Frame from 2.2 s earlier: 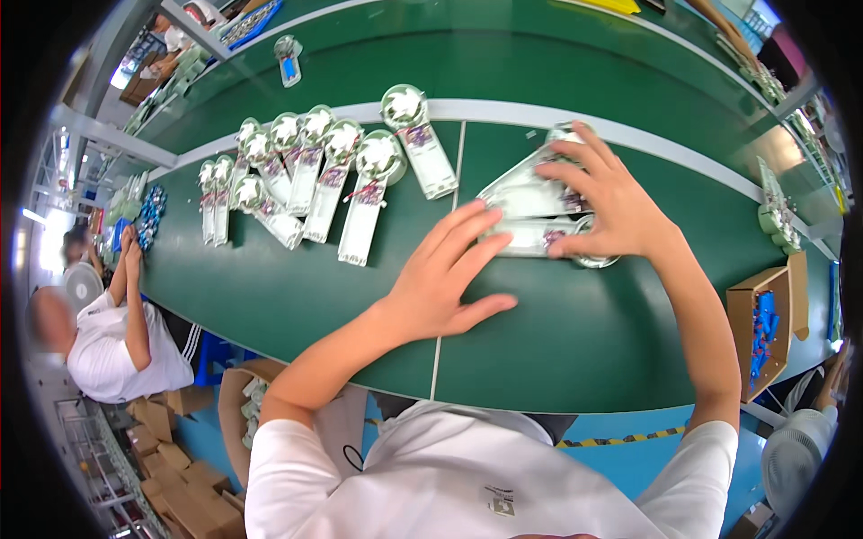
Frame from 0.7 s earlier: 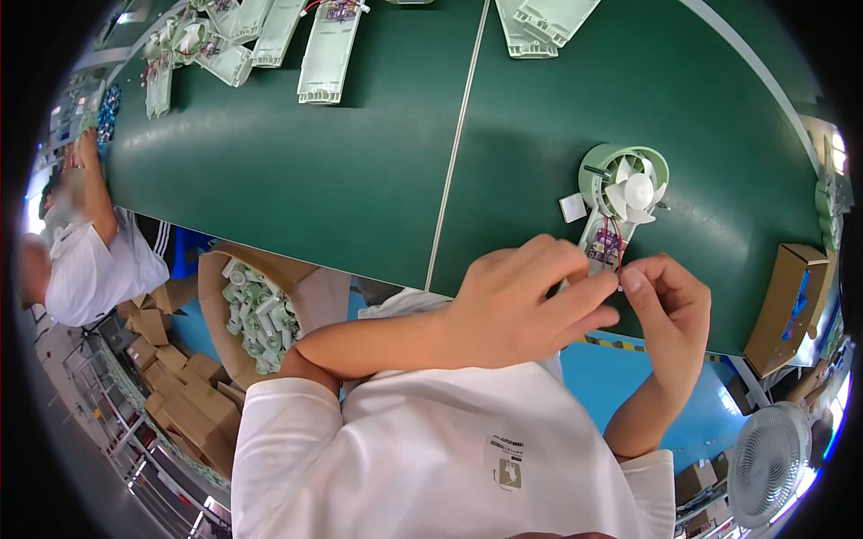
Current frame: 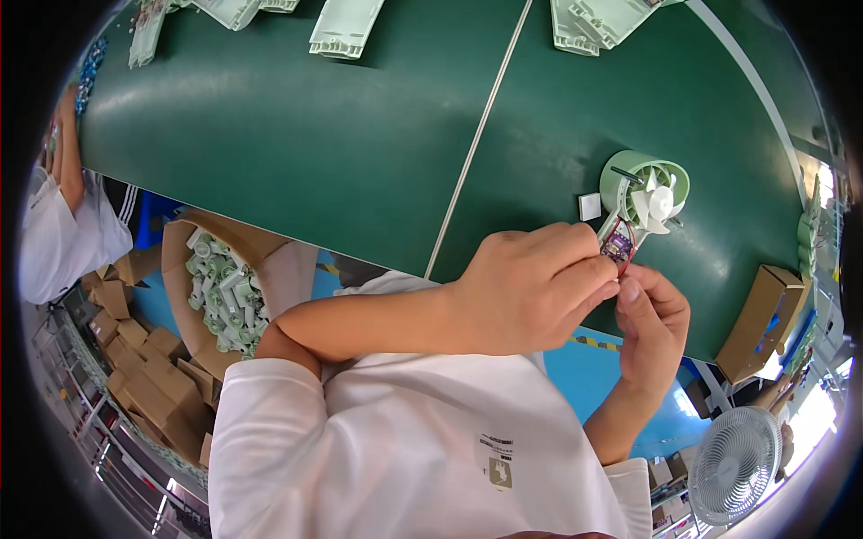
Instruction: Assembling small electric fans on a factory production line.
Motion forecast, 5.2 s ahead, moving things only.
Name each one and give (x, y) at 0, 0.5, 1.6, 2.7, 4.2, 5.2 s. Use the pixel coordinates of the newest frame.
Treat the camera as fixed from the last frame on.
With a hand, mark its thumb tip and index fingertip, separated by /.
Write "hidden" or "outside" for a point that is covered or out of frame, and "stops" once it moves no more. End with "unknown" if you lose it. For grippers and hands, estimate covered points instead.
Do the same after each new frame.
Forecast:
pale green handheld fan with open casing: (626, 229) (630, 234) (632, 222) (620, 237) (628, 238) (630, 206)
left hand: (601, 285)/(603, 271) (593, 290)/(597, 261) (595, 279)/(593, 264) (566, 292)/(574, 259) (601, 295)/(623, 245) (585, 265)/(600, 218)
right hand: (630, 277)/(617, 268) (646, 265)/(640, 264) (634, 253)/(637, 251) (635, 264)/(636, 245) (623, 279)/(620, 280) (613, 248)/(621, 241)

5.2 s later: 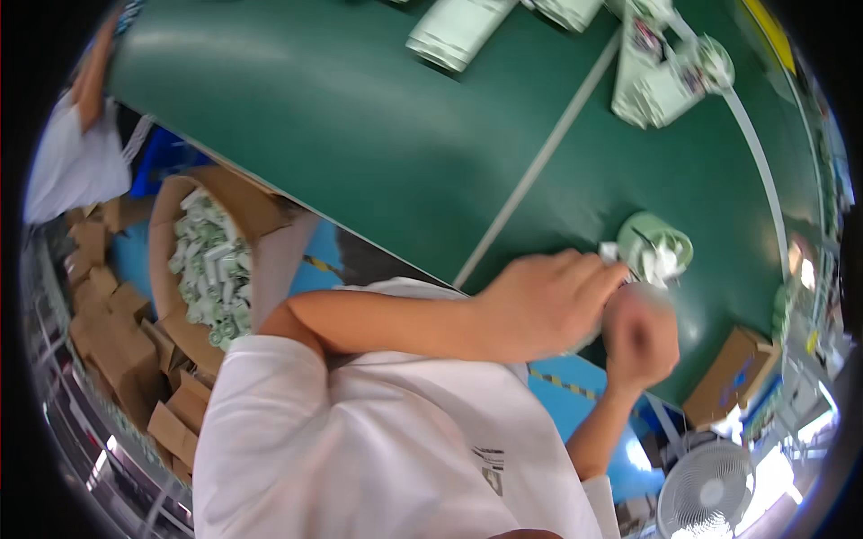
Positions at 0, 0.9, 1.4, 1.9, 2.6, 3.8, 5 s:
pale green handheld fan with open casing: (645, 267) (622, 257) (633, 276) (639, 276) stops
blue cylindrical battery: hidden hidden (723, 378) (673, 406) hidden (648, 350) (654, 346)
left hand: (598, 308)/(622, 271) (577, 279)/(596, 232) (598, 284)/(630, 257) (614, 362)/(656, 341) (594, 359)/(614, 354) (586, 342)/(605, 328) (582, 335)/(593, 321)
right hand: (621, 299)/(630, 295) (622, 281)/(642, 258) (720, 379)/(731, 377) (711, 394)/(675, 388) (577, 367)/(572, 357) (634, 316)/(638, 313) (640, 309)/(646, 308)

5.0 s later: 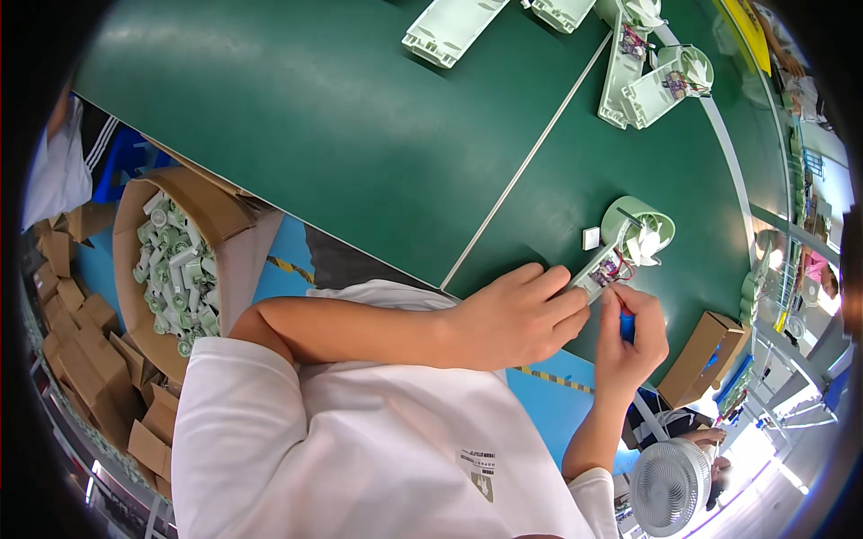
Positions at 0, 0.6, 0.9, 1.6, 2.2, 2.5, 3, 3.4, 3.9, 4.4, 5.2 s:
pale green handheld fan with open casing: (615, 263) (609, 263) (608, 267) (615, 264) (613, 271) (614, 269) (628, 278) (723, 154) (716, 37) hidden hidden
pale green handheld fan with open casing: (667, 86) (667, 86) (667, 86) (667, 86) (667, 86) (667, 86) (667, 86) (667, 86) (667, 86) (677, 287) (635, 268)
blue cylindrical battery: (627, 326) (612, 306) (586, 338) (572, 315) (564, 304) (563, 304) (575, 318) (689, 150) (708, 41) hidden hidden
left hand: (555, 323)/(565, 308) (551, 338)/(567, 310) (537, 343)/(575, 307) (544, 346)/(599, 281) (572, 313)/(588, 253) (613, 274)/(568, 275) (621, 272)/(587, 283) (717, 138)/(703, 134) (678, 45)/(653, 20) (648, 218)/(665, 192) (587, 311)/(595, 293)
right hand: (610, 293)/(617, 291) (597, 295)/(606, 281) (597, 326)/(599, 300) (580, 311)/(602, 290) (574, 299)/(616, 272) (563, 296)/(590, 276) (564, 314)/(587, 292) (611, 278)/(626, 273) (613, 270)/(623, 267) (626, 293)/(622, 286) (607, 294)/(598, 285)

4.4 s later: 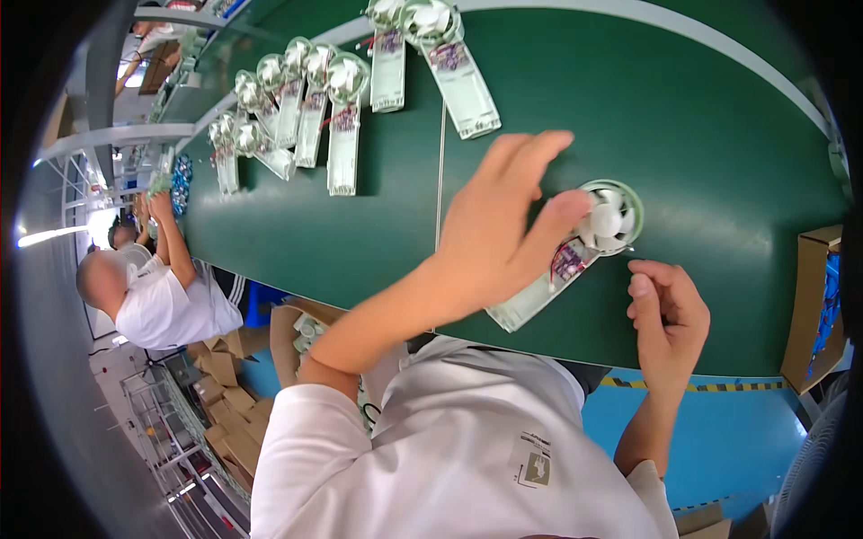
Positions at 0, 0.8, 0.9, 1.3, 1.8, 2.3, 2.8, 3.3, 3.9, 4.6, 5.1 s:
pale green handheld fan with open casing: (572, 256) (581, 256) (587, 257) (584, 258) (585, 264) (583, 258) (576, 252) (540, 260) (577, 275) (585, 283) (591, 282)
left hand: (565, 192)/(569, 151) (575, 318)/(563, 297) (576, 322)/(564, 298) (575, 315)/(564, 295) (575, 320)/(553, 278) (581, 310)/(556, 294) (583, 306)/(556, 300) (585, 326)/(568, 274) (574, 322)/(574, 309) (571, 326)/(554, 289) (580, 327)/(551, 312)
right hand: (637, 278)/(632, 271) (595, 291)/(593, 284) (600, 295)/(600, 289) (603, 298)/(602, 289) (617, 280)/(623, 272) (619, 274)/(623, 271) (601, 272)/(610, 269) (662, 298)/(658, 300) (616, 297)/(597, 310) (618, 305)/(619, 296) (623, 304)/(625, 299)

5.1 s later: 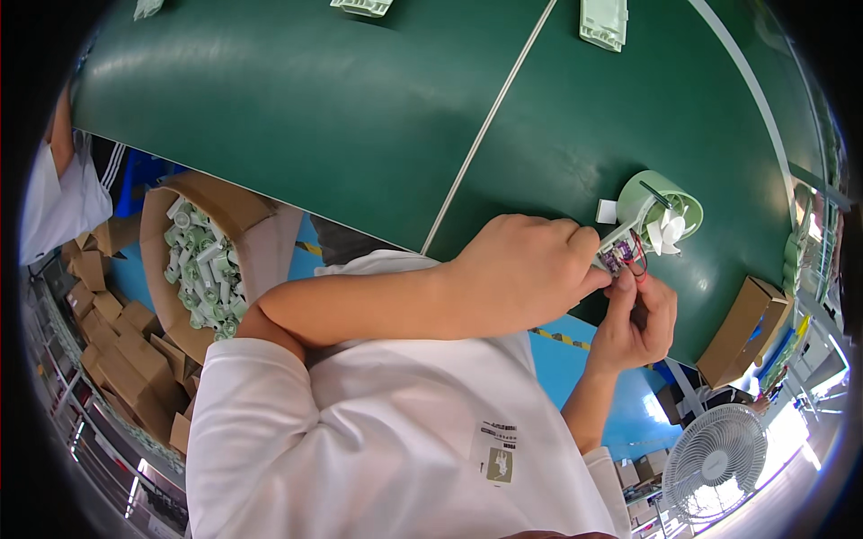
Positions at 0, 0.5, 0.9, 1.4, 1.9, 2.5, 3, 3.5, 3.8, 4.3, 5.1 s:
pale green handheld fan with open casing: (630, 245) (633, 244) (635, 245) (636, 245) (638, 249) (641, 252) (633, 245) (583, 163) (570, 158) (623, 161) (621, 171)
left hand: (594, 283)/(569, 258) (594, 284)/(570, 262) (597, 283)/(572, 263) (597, 283)/(573, 264) (593, 288)/(574, 263) (593, 287)/(574, 268) (591, 283)/(571, 263) (573, 203)/(557, 167) (548, 203)/(540, 164) (600, 202)/(571, 170) (589, 235)/(587, 206)
right hand: (626, 270)/(633, 267) (623, 272)/(630, 279) (633, 279)/(638, 278) (634, 273)/(644, 268) (635, 275)/(642, 271) (635, 278)/(637, 276) (634, 268)/(640, 254) (740, 281)/(745, 259) (740, 303)/(754, 294) (758, 282)/(764, 272) (633, 219)/(594, 234)

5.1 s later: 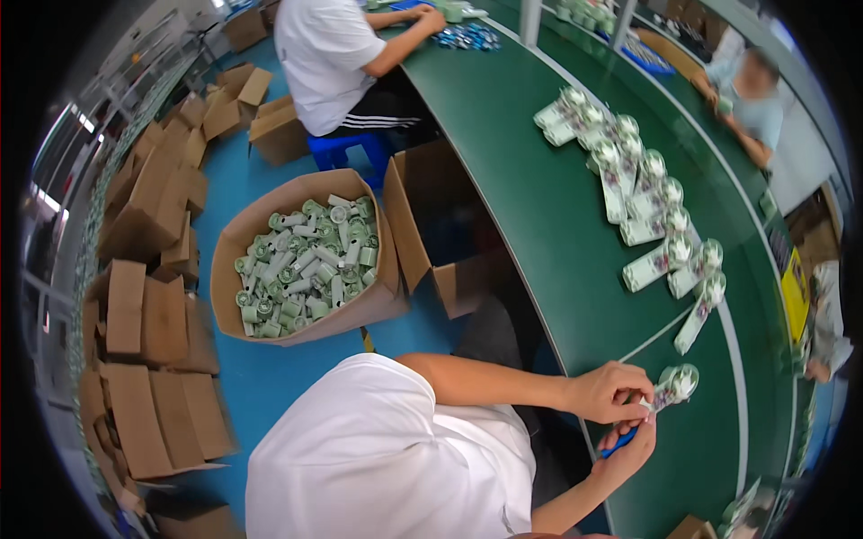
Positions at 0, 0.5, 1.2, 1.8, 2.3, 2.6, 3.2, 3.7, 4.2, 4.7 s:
blue cylindrical battery: (619, 442) (623, 457) (652, 440) (665, 436) (665, 435) (669, 434) (673, 429) stops
left hand: (639, 412)/(644, 399) (619, 437)/(634, 429) (631, 420)/(638, 412) (637, 415)/(645, 381) (633, 412)/(635, 395) stops
right hand: (658, 415)/(636, 419) (644, 437)/(630, 441) (641, 425)/(638, 428) (653, 421)/(658, 416) (653, 424)/(659, 418) (657, 423)/(662, 415) (660, 422)/(665, 411) (659, 421)/(664, 409) (659, 425)/(662, 406) (652, 412)/(660, 405)

